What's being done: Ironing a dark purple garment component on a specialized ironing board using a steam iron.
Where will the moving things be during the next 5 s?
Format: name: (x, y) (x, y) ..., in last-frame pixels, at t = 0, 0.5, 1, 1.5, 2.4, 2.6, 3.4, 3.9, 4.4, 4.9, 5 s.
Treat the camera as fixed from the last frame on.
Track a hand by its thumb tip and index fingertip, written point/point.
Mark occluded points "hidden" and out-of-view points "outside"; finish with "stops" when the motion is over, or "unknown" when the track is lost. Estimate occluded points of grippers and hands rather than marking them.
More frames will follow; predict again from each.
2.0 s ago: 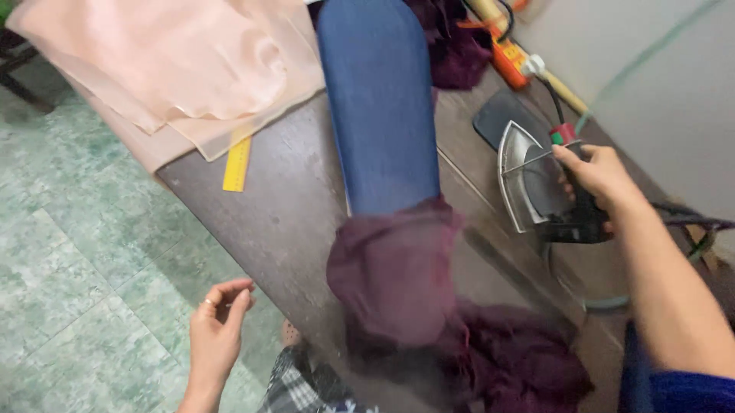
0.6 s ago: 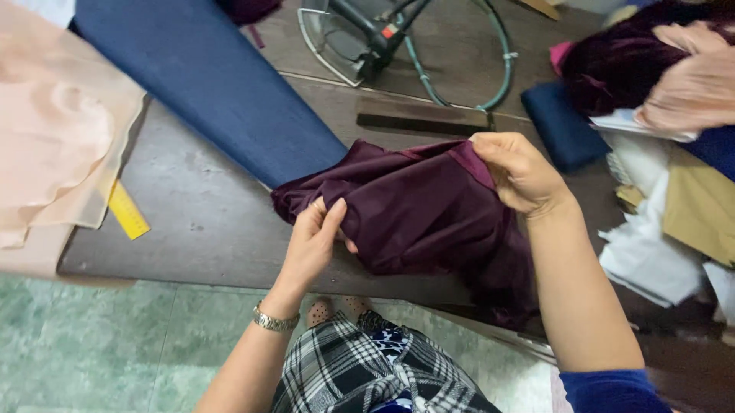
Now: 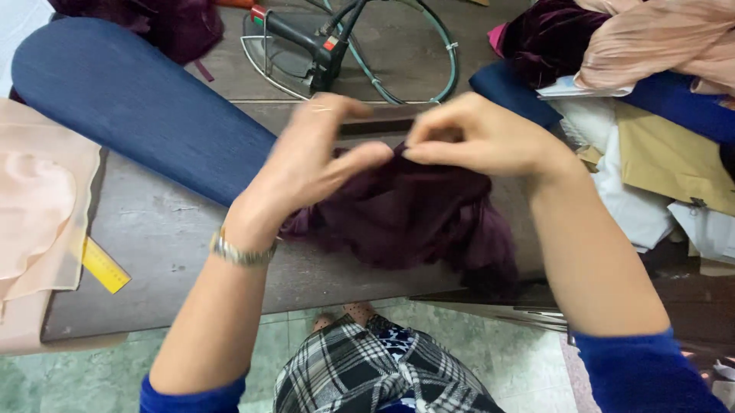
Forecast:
dark purple garment: (396, 216) (389, 215) (394, 215) (404, 213) (329, 194) (332, 186) (350, 188) (325, 170) (319, 171) (332, 170) (333, 181)
left hand: (387, 148)/(367, 115) (335, 171)/(337, 185) (342, 254)/(338, 253) (397, 257)/(382, 274) (249, 205)/(250, 218) (260, 185)/(255, 199) (280, 197)/(273, 209) (208, 140)/(216, 150) (196, 170)/(199, 184) (217, 168)/(218, 180) (216, 172)/(214, 184)
right hand: (408, 154)/(408, 161) (387, 186)/(378, 176) (347, 153)/(347, 160) (399, 155)/(396, 161) (309, 120)/(316, 128) (362, 217)/(350, 209) (352, 176)/(365, 177) (293, 93)/(304, 101) (344, 133)/(347, 151) (363, 156)/(353, 138) (359, 172)/(344, 161)

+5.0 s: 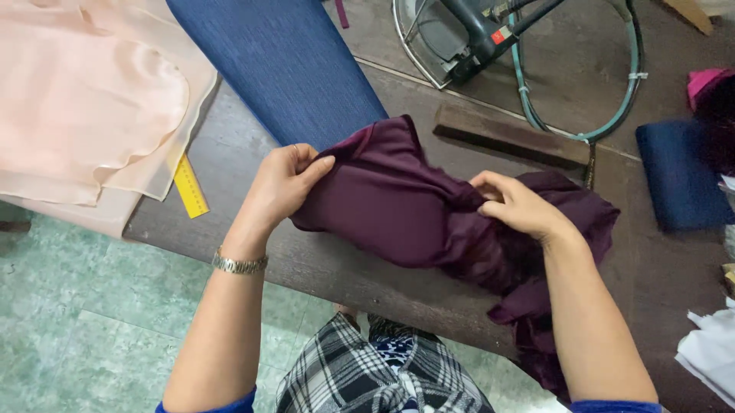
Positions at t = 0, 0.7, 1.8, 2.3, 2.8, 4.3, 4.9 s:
dark purple garment: (442, 218) (448, 209) (457, 212) (454, 211) (449, 199) (377, 197) (395, 190)
steam iron: (448, 38) (448, 38) (448, 38) (448, 38) (448, 38) (445, 215) (530, 320)
left hand: (327, 165)/(320, 175) (346, 119)/(361, 106) (425, 220)/(422, 168) (382, 185)/(382, 139) (375, 193)/(383, 145) (330, 147)/(338, 144) (321, 144)/(344, 142)
right hand: (472, 215)/(460, 194) (473, 159)/(493, 175) (424, 144)/(430, 128) (435, 191)/(418, 151) (453, 13)/(469, 1) (431, 195)/(463, 207) (538, 290)/(551, 308)

